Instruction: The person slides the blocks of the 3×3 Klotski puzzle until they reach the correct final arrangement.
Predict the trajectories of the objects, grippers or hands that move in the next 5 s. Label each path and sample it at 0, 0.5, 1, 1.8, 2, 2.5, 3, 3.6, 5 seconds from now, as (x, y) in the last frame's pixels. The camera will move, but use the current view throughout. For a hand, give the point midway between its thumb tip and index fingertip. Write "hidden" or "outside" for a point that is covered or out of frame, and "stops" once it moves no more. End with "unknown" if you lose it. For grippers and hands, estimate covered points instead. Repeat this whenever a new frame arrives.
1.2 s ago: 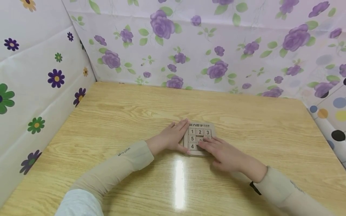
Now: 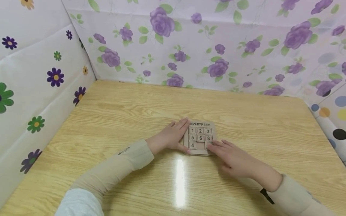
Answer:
wooden number 6 tile: (201, 138) (201, 138) (201, 138) (201, 138) (201, 138) (207, 138) hidden hidden (209, 139)
wooden number 7 tile: (209, 146) (201, 146) stops
wooden number 8 tile: (209, 138) (209, 138) (209, 139) (209, 146) (209, 147) (209, 147) hidden hidden hidden
wooden number 5 tile: (192, 137) (192, 137) (192, 137) (192, 137) (192, 137) (192, 137) (192, 137) (200, 138) (200, 138)
right hand: (211, 153) (204, 154) (210, 147) (211, 152) (206, 147) (207, 146) (199, 145) (202, 144) (203, 152)

